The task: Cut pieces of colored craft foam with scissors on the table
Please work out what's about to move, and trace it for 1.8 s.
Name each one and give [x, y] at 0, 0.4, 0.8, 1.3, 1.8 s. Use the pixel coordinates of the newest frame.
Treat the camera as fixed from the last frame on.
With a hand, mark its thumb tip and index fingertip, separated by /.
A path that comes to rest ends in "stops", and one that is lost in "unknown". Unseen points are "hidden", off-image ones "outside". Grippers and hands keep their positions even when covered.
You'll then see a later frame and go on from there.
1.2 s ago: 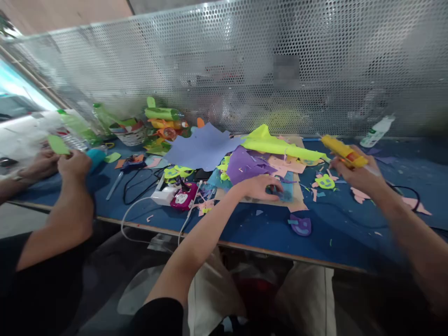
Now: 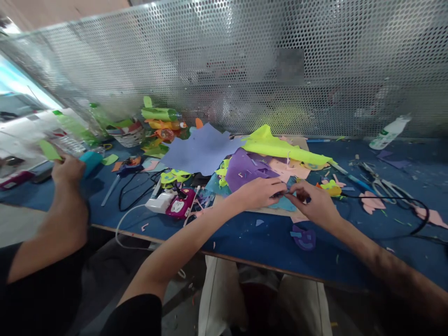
small periwinkle foam piece: [288, 193] [279, 202] stops
left hand: [280, 198]/[284, 194] [274, 204]/[275, 200] [275, 207]/[278, 207] [281, 205]/[280, 199] [281, 205]/[281, 198]
right hand: [288, 196]/[291, 194] [282, 203]/[281, 203] [284, 206]/[282, 206] [285, 204]/[285, 204] [285, 202]/[288, 203]

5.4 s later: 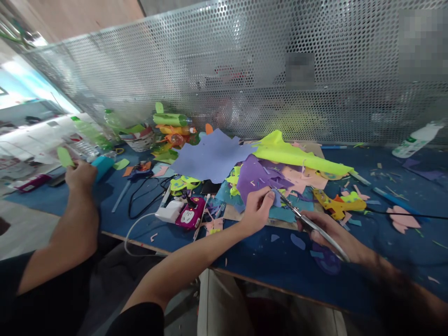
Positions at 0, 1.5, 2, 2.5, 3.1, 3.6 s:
left hand: [274, 191]/[265, 208] [281, 200]/[268, 216] [276, 197]/[265, 212] [279, 199]/[269, 215] stops

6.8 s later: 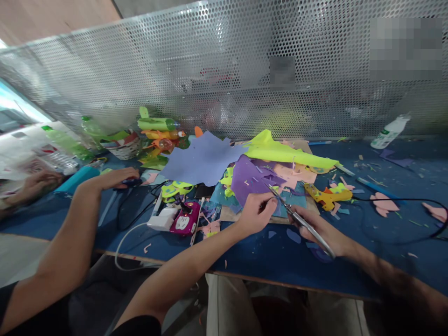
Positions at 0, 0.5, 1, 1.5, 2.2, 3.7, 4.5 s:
metal scissors: [297, 216] [297, 215] [310, 189] [315, 189] [298, 215] [315, 178] [349, 182]
large periwinkle foam sheet: [204, 160] [204, 160] [204, 160] [204, 160] [204, 160] [204, 160] [280, 151]
small periwinkle foam piece: [274, 196] [275, 196] [287, 211] [290, 213] [270, 182] hidden hidden
left hand: [278, 199]/[264, 212] [278, 197]/[263, 210] [284, 213]/[280, 217] [290, 217]/[286, 221] [273, 188]/[273, 196] [249, 175]/[249, 169] [266, 167]/[265, 149]
right hand: [299, 231]/[296, 225] [297, 228]/[294, 228] [296, 209]/[298, 208] [297, 209]/[304, 203] [293, 225]/[291, 219] [301, 195]/[311, 188] [327, 182]/[340, 181]

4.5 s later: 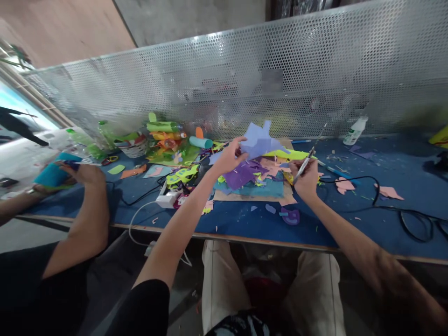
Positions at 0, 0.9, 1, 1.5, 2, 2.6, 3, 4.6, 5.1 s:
metal scissors: [305, 163] [281, 158] [278, 159] [279, 156] [283, 159] [281, 160] [282, 160] [279, 161] [276, 164]
large periwinkle foam sheet: [255, 143] [242, 163] [241, 163] [240, 163] stops
left hand: [246, 155]/[245, 142] [255, 172]/[255, 175] [255, 172]/[255, 175] [265, 175]/[259, 172] [266, 176]/[259, 168] [268, 176]/[259, 168] [260, 175]/[260, 168] [266, 175]/[263, 165] [267, 173]/[263, 176]
right hand: [290, 165]/[300, 164] [271, 161]/[279, 155] [269, 165]/[275, 159] [270, 167]/[276, 164] [271, 166]/[278, 164] [270, 168]/[277, 166] [271, 167]/[277, 165] [268, 168]/[273, 167] [268, 169]/[273, 169]

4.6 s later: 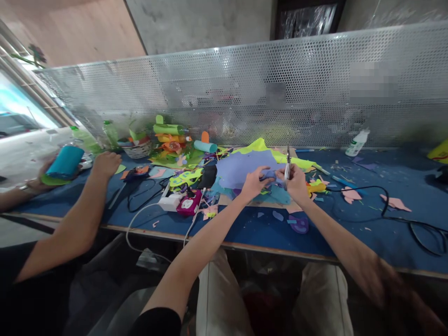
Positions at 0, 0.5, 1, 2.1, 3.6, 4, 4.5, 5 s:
metal scissors: [288, 167] [285, 170] hidden [281, 171] [291, 169] [289, 171] [285, 168] [278, 170]
large periwinkle foam sheet: [246, 167] [246, 168] [246, 168] [245, 168] [246, 165] [246, 165] [246, 165] [239, 158]
left hand: [274, 180]/[270, 170] [275, 178]/[270, 182] [274, 178]/[271, 179] [273, 178]/[272, 176] [282, 189]/[283, 188] [289, 199]/[290, 192] [280, 179]/[278, 180] [254, 159]/[267, 168]

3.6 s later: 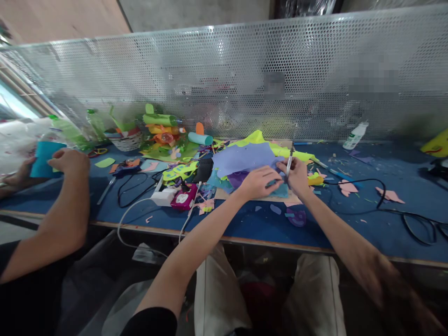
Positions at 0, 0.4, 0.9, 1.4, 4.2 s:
metal scissors: [290, 162] [288, 164] [284, 161] [276, 163] [289, 165]
large periwinkle foam sheet: [243, 158] [243, 158] [243, 158] [236, 151] [241, 158]
left hand: [281, 182]/[281, 182] [287, 193]/[288, 186] [278, 172]/[275, 173] [251, 152]/[265, 161] [265, 163]/[261, 159]

